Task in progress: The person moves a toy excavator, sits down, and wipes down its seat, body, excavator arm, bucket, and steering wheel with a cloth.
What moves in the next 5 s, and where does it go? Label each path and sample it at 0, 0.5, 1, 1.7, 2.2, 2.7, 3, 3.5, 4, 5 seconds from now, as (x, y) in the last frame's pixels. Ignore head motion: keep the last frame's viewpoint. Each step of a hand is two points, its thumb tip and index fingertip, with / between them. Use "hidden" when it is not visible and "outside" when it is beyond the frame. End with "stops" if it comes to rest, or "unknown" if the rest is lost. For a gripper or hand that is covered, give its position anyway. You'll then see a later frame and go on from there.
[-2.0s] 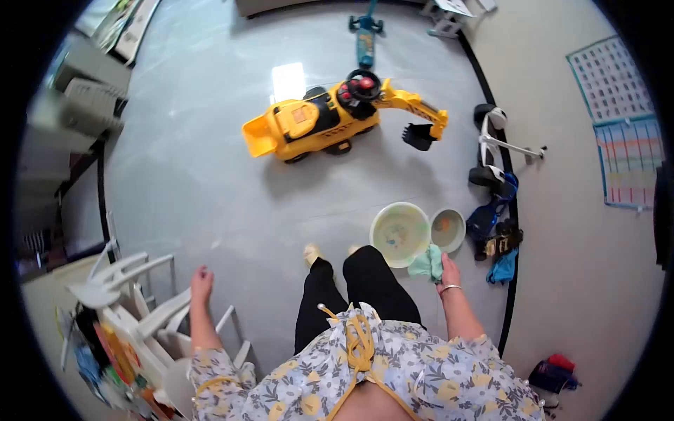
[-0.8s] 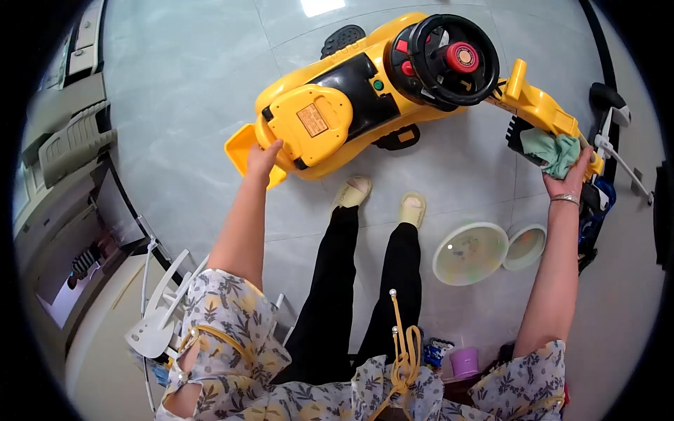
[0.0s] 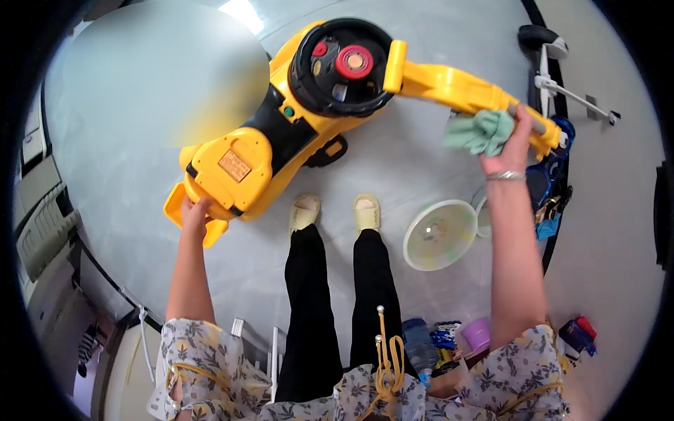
yellow ride-on toy excavator: (282, 128) (267, 150) (491, 179) (578, 298) (575, 293) (589, 290) (592, 275) (591, 260) (576, 269) (551, 258)
light green cloth: (481, 133) (408, 245) (503, 294) (556, 355) (548, 356) (579, 327) (586, 311) (591, 278) (587, 267) (561, 289)
left hand: (208, 199)/(204, 189) (162, 176)/(156, 163) (430, 121)/(429, 100) (554, 251)/(557, 231) (573, 249)/(575, 232) (577, 283)/(578, 270) (580, 267)/(580, 253) (591, 280)/(591, 272) (539, 292)/(534, 284) (519, 279)/(510, 272)
right hand: (520, 107)/(499, 99) (441, 239)/(431, 231) (518, 299)/(514, 289) (561, 356)/(559, 350) (550, 359)/(548, 355) (582, 329)/(581, 325) (592, 309)/(589, 306) (596, 270)/(593, 269) (597, 260)/(593, 256) (569, 279)/(565, 280)

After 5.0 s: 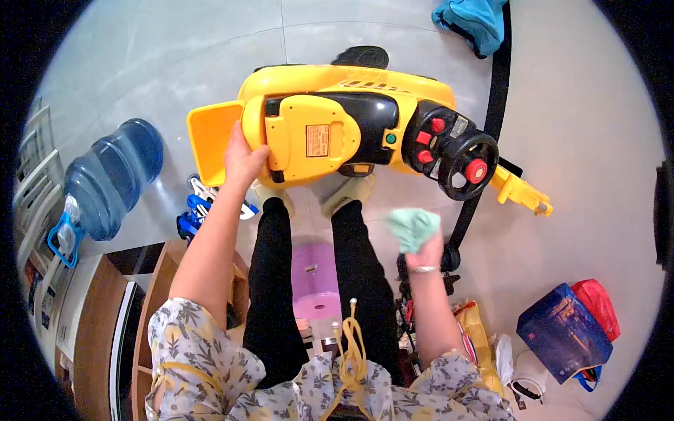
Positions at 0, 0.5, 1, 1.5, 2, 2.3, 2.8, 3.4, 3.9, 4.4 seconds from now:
yellow ride-on toy excavator: (374, 132) (360, 124) (370, 127) (488, 146) (508, 169) (503, 182) (496, 158) (492, 175) (493, 202) (494, 198)
light green cloth: (412, 227) (285, 103) (291, 120) (464, 96) (450, 229) (471, 335) (494, 326) (475, 315) (438, 311) (458, 283)
left hand: (264, 147)/(241, 122) (242, 140)/(221, 118) (243, 136)/(227, 116) (356, 80)/(336, 62) (446, 255)/(442, 184) (409, 277)/(414, 241) (419, 216)/(363, 165) (390, 246)/(370, 239) (341, 277)/(324, 255) (281, 300)/(281, 278)
right hand: (436, 211)/(425, 207) (270, 139)/(265, 113) (286, 129)/(282, 106) (444, 132)/(449, 98) (444, 244)/(443, 222) (483, 333)/(481, 329) (495, 331)/(496, 326) (482, 319)/(482, 312) (449, 313)/(445, 304) (461, 289)/(471, 280)

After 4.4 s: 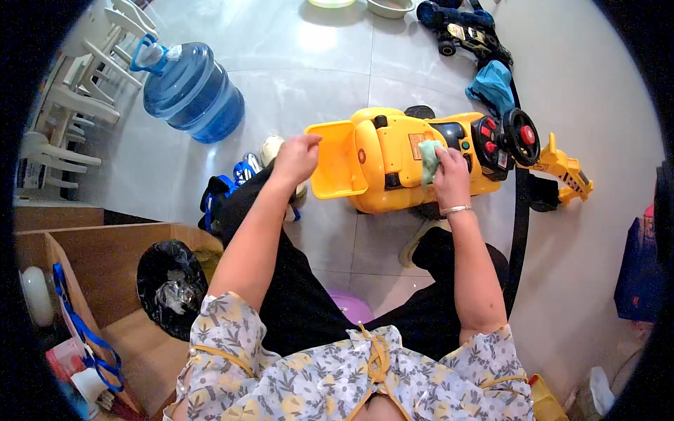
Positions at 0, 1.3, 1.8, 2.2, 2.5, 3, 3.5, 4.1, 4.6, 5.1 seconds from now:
left hand: (315, 147)/(319, 139) (330, 163)/(336, 159) (340, 177)/(338, 171) (330, 155)/(330, 154) (316, 131)/(312, 131) (148, 248)/(151, 251) (144, 305)/(143, 302) (322, 173)/(302, 167) (321, 187)/(323, 171) (321, 189)/(324, 173)
right hand: (435, 168)/(434, 150) (413, 179)/(426, 152) (412, 179)/(426, 152) (413, 178)/(426, 152) (412, 178)/(426, 152) (411, 179)/(424, 151) (410, 177)/(422, 150) (400, 184)/(427, 150) stops

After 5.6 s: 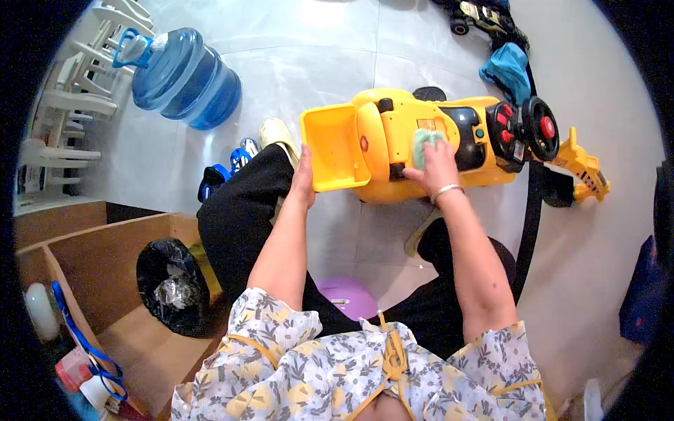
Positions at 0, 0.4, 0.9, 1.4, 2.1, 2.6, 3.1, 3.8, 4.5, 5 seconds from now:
light green cloth: (425, 145) (321, 118) (331, 147) (328, 131) (330, 159) (329, 154) (328, 149) (330, 177) (360, 182) (160, 258)
left hand: (307, 148)/(321, 149) (299, 150)/(316, 146) (303, 152)/(318, 149) (301, 150)/(317, 150) (300, 149)/(314, 148) (300, 150)/(317, 149) (301, 149)/(316, 147) (302, 153)/(321, 150) (319, 168)/(341, 172) (152, 315)/(126, 292)
right hand: (409, 169)/(423, 144) (319, 138)/(321, 120) (329, 164)/(332, 151) (326, 140)/(332, 139) (335, 162)/(339, 162) (333, 180)/(335, 177) (330, 163)/(332, 158) (332, 175)/(327, 176) (374, 167)/(355, 149) (168, 256)/(147, 227)

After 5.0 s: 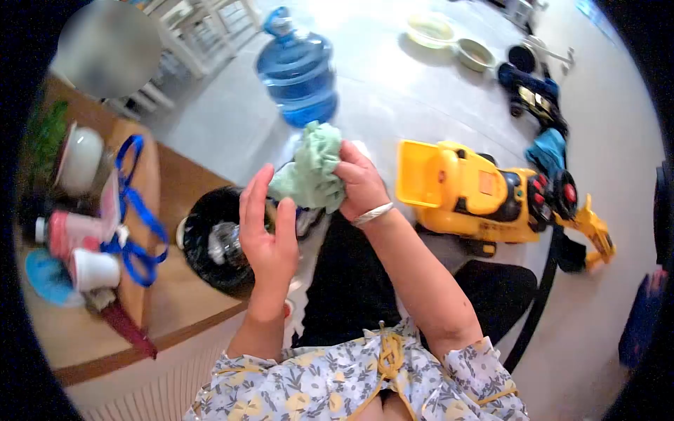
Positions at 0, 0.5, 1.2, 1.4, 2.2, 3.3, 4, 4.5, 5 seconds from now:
light green cloth: (313, 168) (220, 223) (428, 159) (422, 158) (421, 195) (417, 174) (419, 135) (408, 106) (371, 96)
left hand: (289, 201)/(273, 170) (204, 258)/(193, 243) (426, 162)/(424, 151) (420, 166)/(420, 152) (413, 196)/(412, 195) (415, 187)/(410, 186) (415, 139)/(411, 134) (406, 109)/(399, 100) (361, 92)/(364, 95)
right hand: (328, 167)/(315, 141) (225, 224)/(213, 206) (474, 190)/(480, 179) (474, 182)/(482, 170) (473, 186)/(480, 172) (472, 185)/(480, 172) (472, 185)/(479, 174) (473, 185)/(480, 172) (438, 154)/(442, 149)

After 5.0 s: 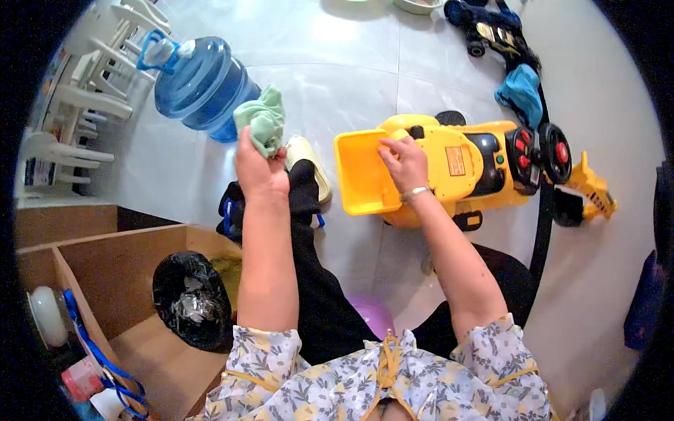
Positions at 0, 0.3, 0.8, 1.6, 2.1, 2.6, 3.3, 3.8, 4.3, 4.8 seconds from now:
light green cloth: (262, 120) (249, 123) hidden hidden (388, 150) (443, 174) (467, 168) (468, 167) (484, 184) (439, 178)
left hand: (245, 124)/(254, 121) (236, 127)/(243, 125) (244, 143)/(257, 142) (271, 135)/(289, 132) (355, 129)/(398, 148) (419, 194)/(417, 158) (412, 183)/(415, 156) (412, 181)/(415, 157) (410, 166)/(407, 149) (394, 126)/(404, 134)
right hand: (379, 152)/(384, 142) (342, 140)/(351, 140) (134, 234)/(137, 226) (190, 221)/(172, 200) (394, 145)/(391, 132) (440, 193)/(440, 176) (469, 181)/(467, 171) (473, 173)/(472, 171) (490, 173)/(484, 170) (451, 173)/(439, 156)

